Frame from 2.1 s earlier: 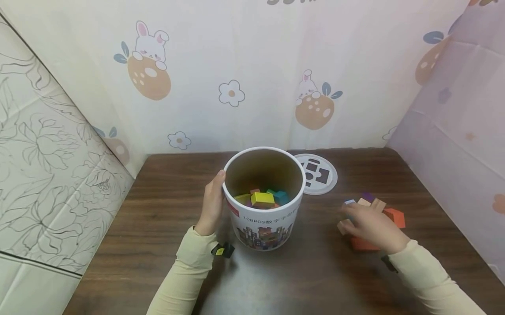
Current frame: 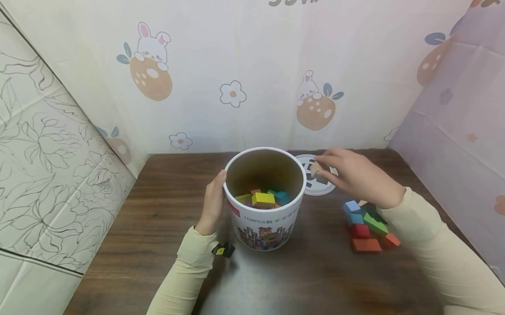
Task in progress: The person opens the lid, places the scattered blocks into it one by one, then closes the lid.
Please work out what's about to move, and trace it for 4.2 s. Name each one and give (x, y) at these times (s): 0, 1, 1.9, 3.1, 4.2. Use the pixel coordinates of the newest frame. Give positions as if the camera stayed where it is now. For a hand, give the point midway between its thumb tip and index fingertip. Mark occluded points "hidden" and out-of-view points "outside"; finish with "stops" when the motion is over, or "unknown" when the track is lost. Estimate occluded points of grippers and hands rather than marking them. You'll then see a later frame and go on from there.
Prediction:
natural wood cube: (316, 169) (262, 177) hidden hidden hidden
right hand: (324, 172) (266, 178) (282, 178) (358, 199) (355, 208)

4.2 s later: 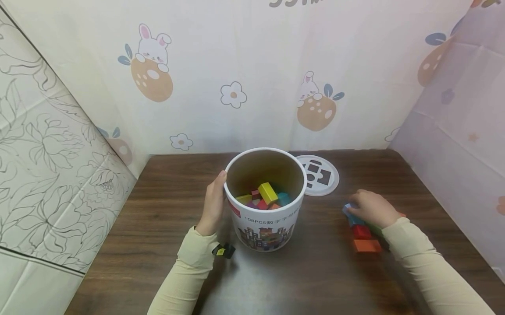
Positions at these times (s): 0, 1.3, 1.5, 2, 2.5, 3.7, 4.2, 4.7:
light blue block: (350, 209) (332, 168) (323, 162) (287, 157) (261, 172) (267, 204) stops
right hand: (356, 209) (338, 168) (329, 160) (292, 157) (265, 172) (288, 176) (335, 179) (358, 205)

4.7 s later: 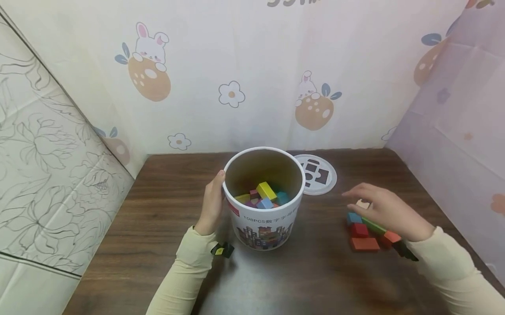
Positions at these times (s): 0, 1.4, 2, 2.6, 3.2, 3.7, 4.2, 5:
teal blue cube: (354, 219) (352, 216) (345, 198) (328, 166) (272, 160) (260, 174) (253, 197) (253, 197)
right hand: (355, 204) (357, 218) (349, 197) (331, 164) (274, 163) (261, 177) (271, 177) (330, 189)

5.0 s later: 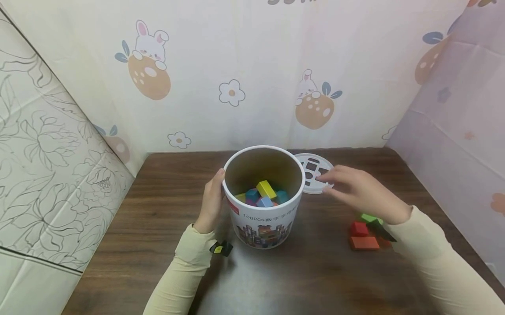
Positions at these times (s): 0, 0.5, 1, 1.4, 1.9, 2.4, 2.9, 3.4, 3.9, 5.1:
red cube: (359, 229) (359, 229) (359, 229) (358, 229) (358, 229) (352, 206) (331, 179) (293, 157) (267, 166) (247, 196)
right hand: (329, 188) (360, 213) (365, 226) (365, 229) (364, 229) (358, 205) (337, 179) (299, 160) (270, 170) (312, 173)

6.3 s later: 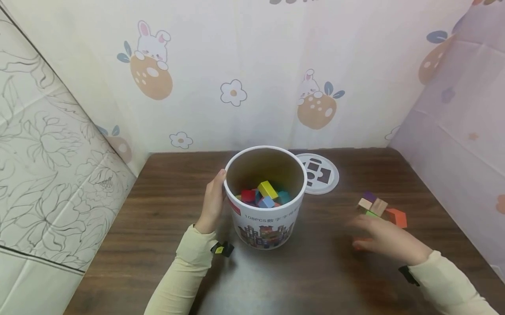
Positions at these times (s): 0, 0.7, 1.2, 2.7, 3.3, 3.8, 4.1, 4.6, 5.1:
orange rectangular block: (364, 245) (363, 245) (363, 240) (303, 162) (266, 168) (259, 174) (258, 175) (267, 188) (276, 201)
right hand: (359, 239) (365, 248) (366, 243) (303, 168) (265, 174) (258, 180) (257, 180) (266, 182) (307, 174)

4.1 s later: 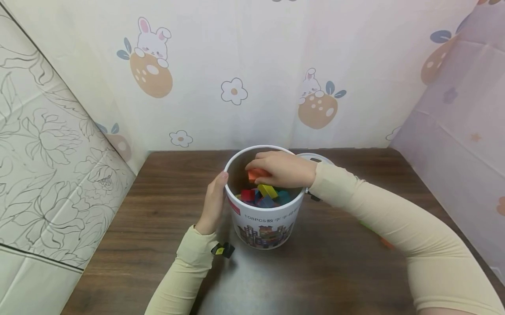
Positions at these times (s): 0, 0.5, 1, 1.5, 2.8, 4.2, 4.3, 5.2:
orange rectangular block: (258, 175) (267, 188) (276, 201) stops
green rectangular block: (375, 225) (375, 225) (375, 225) (375, 225) (375, 223) (341, 180) (335, 176) (296, 152)
right hand: (258, 180) (267, 182) (307, 174) (361, 181) (383, 223) (353, 181) (346, 177) (303, 154)

